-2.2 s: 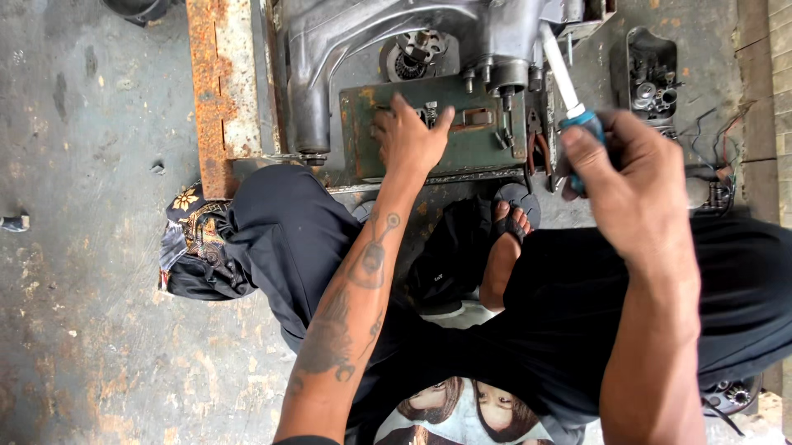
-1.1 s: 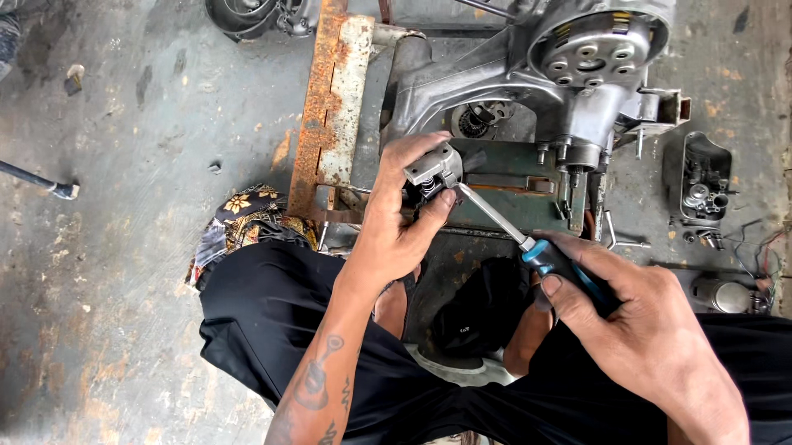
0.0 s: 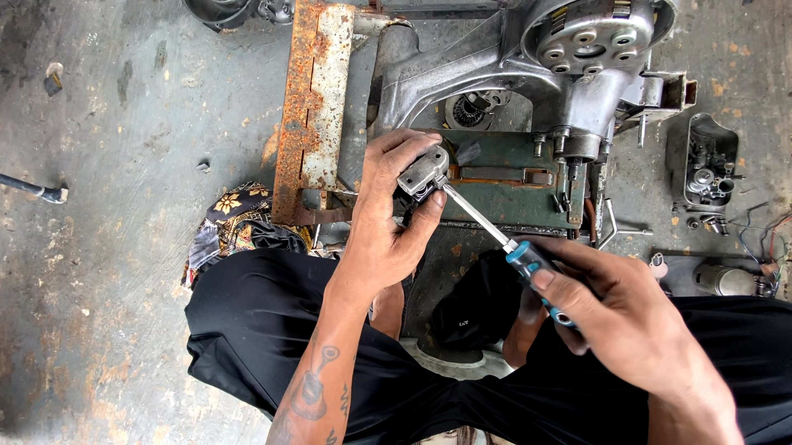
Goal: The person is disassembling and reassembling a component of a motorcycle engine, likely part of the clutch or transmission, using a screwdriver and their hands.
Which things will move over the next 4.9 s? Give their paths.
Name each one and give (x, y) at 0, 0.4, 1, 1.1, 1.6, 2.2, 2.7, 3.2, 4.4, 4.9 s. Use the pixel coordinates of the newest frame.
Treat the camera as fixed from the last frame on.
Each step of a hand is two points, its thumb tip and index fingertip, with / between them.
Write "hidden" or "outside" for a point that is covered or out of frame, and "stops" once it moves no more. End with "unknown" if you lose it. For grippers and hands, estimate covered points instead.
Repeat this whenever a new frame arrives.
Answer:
screwdriver with blue and black handle: (517, 255) (511, 259) (506, 256) (502, 257) (492, 268) (481, 265) (503, 260) (498, 256) (506, 258) (494, 277)
left hand: (438, 193)/(433, 142) (431, 194)/(440, 145) (430, 209)/(447, 158) (428, 199)/(435, 152) (410, 182)/(430, 156) (422, 185)/(431, 159) (415, 179)/(432, 152) (416, 180)/(429, 150) (397, 168)/(426, 147) (417, 173)/(429, 157)
right hand: (540, 275)/(524, 246) (530, 269)/(494, 276) (511, 281)/(516, 232) (506, 289)/(509, 230) (510, 273)/(471, 263) (483, 289)/(481, 240) (526, 297)/(503, 236) (516, 281)/(513, 248) (514, 282)/(521, 254) (510, 283)/(483, 289)

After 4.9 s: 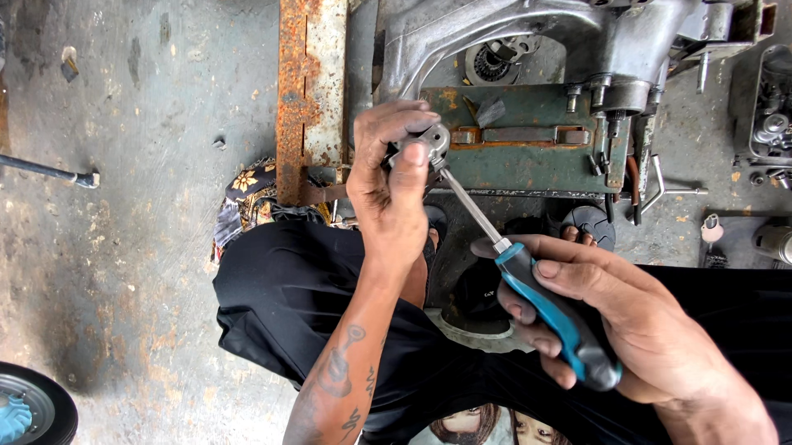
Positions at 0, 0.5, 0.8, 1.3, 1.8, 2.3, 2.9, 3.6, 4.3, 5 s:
screwdriver with blue and black handle: (514, 261) (490, 255) (491, 252) (471, 246) (466, 244) (500, 197) (475, 230) (473, 238) (482, 245) (530, 196)
metal gear selector housing with spring and disc: (427, 151) (415, 138) (419, 147) (404, 152) (413, 153) (402, 189) (377, 174) (375, 161) (379, 156) (405, 165)
left hand: (416, 148)/(432, 125) (409, 127)/(422, 113) (428, 131)/(439, 128) (414, 134)/(424, 135) (411, 139)/(423, 129) (347, 143)/(392, 143) (327, 130)/(367, 127) (336, 134)/(370, 124) (384, 144)/(395, 135) (357, 113)/(401, 119)
right hand: (532, 268)/(501, 273) (501, 249)/(458, 230) (498, 243)/(459, 237) (473, 251)/(448, 227) (465, 274)/(469, 215) (486, 221)/(499, 201) (484, 266)/(481, 206) (483, 269)/(480, 213) (485, 267)/(483, 225) (530, 218)/(531, 202)

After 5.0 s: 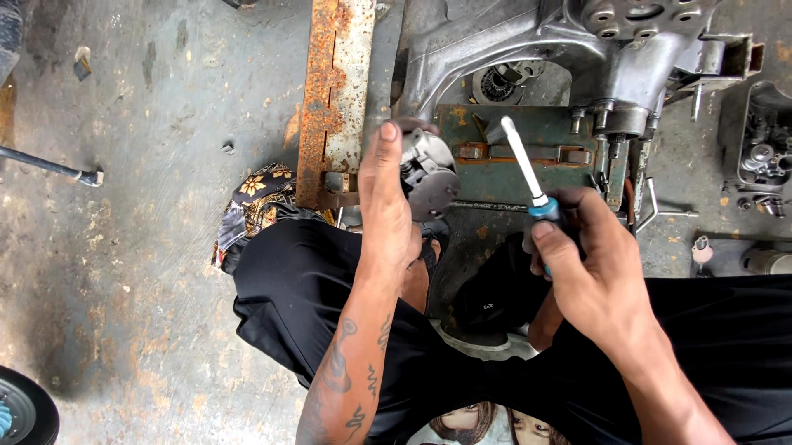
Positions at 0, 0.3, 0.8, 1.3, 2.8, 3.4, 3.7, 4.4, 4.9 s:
screwdriver with blue and black handle: (542, 208) (545, 205) (532, 184) (531, 189) (561, 221) (548, 191) (540, 190) (557, 187) (575, 186)
metal gear selector housing with spring and disc: (428, 174) (463, 192) (467, 198) (466, 200) (458, 210) (462, 177) (474, 174) (499, 186) (504, 184)
left hand: (387, 124)/(426, 132) (449, 159)/(465, 138) (456, 166)/(474, 152) (444, 162)/(475, 151) (423, 152)/(487, 167) (412, 137)/(458, 123) (427, 142)/(467, 120) (508, 196)/(500, 126) (496, 188)/(511, 117)
right hand: (542, 228)/(543, 213) (519, 213)/(531, 207) (492, 199)/(515, 182) (491, 203)/(510, 184) (521, 227)/(539, 218) (488, 205)/(518, 184) (492, 188)/(517, 185) (537, 178)/(526, 185) (538, 182)/(541, 175)

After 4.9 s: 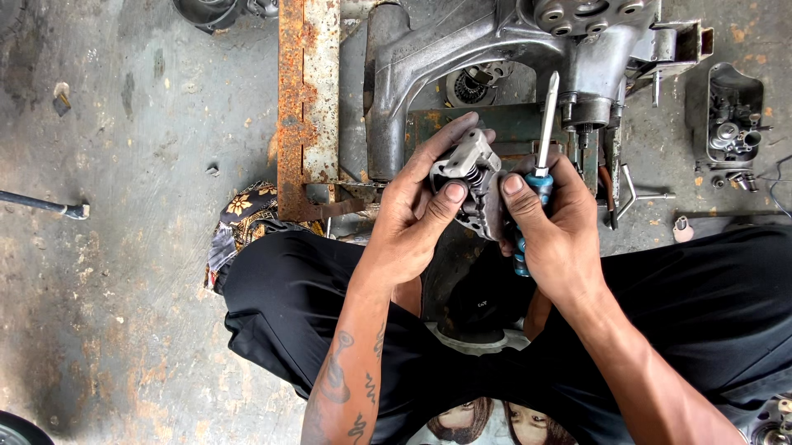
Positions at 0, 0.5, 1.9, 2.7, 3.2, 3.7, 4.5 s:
screwdriver with blue and black handle: (540, 180) (543, 184) (532, 180) (541, 180) (543, 186) (546, 192) (542, 162)
metal gear selector housing with spring and disc: (471, 184) (472, 184) (482, 199) (472, 194) (469, 187) (476, 192) (464, 159)
left hand: (459, 188)/(471, 120) (459, 189)/(471, 122) (471, 197)/(476, 130) (423, 175)/(476, 131) (410, 169)/(466, 133) (424, 175)/(473, 136) (483, 158)/(454, 139)
right hand: (505, 179)/(508, 173) (504, 178)/(517, 177) (508, 171)/(495, 182) (511, 175)/(511, 181) (502, 186)/(530, 178) (501, 193)/(533, 182) (529, 161)/(541, 160)

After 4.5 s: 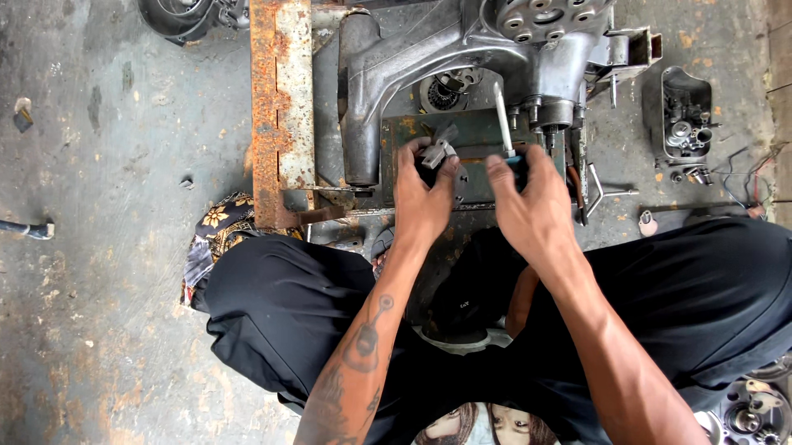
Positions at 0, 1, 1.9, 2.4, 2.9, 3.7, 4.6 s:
screwdriver with blue and black handle: (511, 158) (575, 189) (508, 163) (511, 161) (505, 163) (507, 161) (542, 150)
metal gear selector housing with spring and disc: (438, 158) (485, 157) (452, 215) (448, 203) (467, 209) (447, 226) (558, 192)
left hand: (455, 156)/(427, 140) (489, 161)/(487, 141) (409, 172)/(467, 168) (469, 206)/(450, 165) (497, 226)/(475, 180) (457, 194)/(452, 189) (556, 170)/(561, 152)
right hand: (499, 157)/(510, 157) (574, 195)/(574, 174) (504, 167)/(503, 163) (506, 184)/(519, 166) (501, 181)/(517, 162) (493, 172)/(517, 151) (541, 234)/(580, 166)

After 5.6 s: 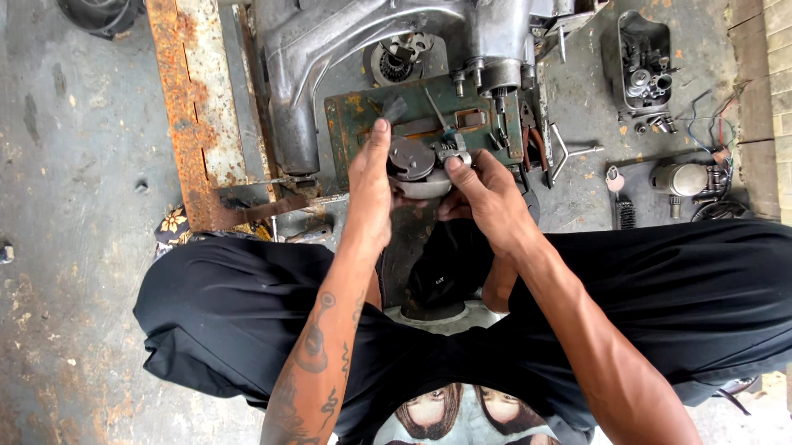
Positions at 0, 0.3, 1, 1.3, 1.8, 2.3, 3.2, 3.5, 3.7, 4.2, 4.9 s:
screwdriver with blue and black handle: (447, 129) (448, 138) (552, 208) (528, 167) (498, 183) stops
metal gear selector housing with spring and disc: (424, 167) (399, 162) (408, 175) (420, 175) (410, 171) (416, 168) (359, 134) (343, 110) (337, 107) stops
small metal bolt: hidden hidden hidden hidden hidden hidden hidden (347, 20) (344, 26) (345, 42) (345, 41)
left hand: (381, 123)/(405, 138) (385, 143)/(388, 156) (398, 156)/(393, 156) (413, 154)/(408, 166) (401, 152)/(397, 162) (405, 150)/(399, 159) (370, 80)/(351, 36) (354, 42)/outside (340, 39)/(328, 10) (342, 47)/(332, 21) (342, 45)/(336, 18)
right hand: (452, 160)/(448, 170) (449, 155)/(467, 162) (561, 214)/(577, 238) (524, 180)/(539, 184) (535, 156)/(541, 154) (499, 152)/(505, 133) (419, 42)/(422, 24) (375, 11)/(373, 1) (369, 36)/(369, 15) (379, 40)/(384, 56) (380, 37)/(382, 49)

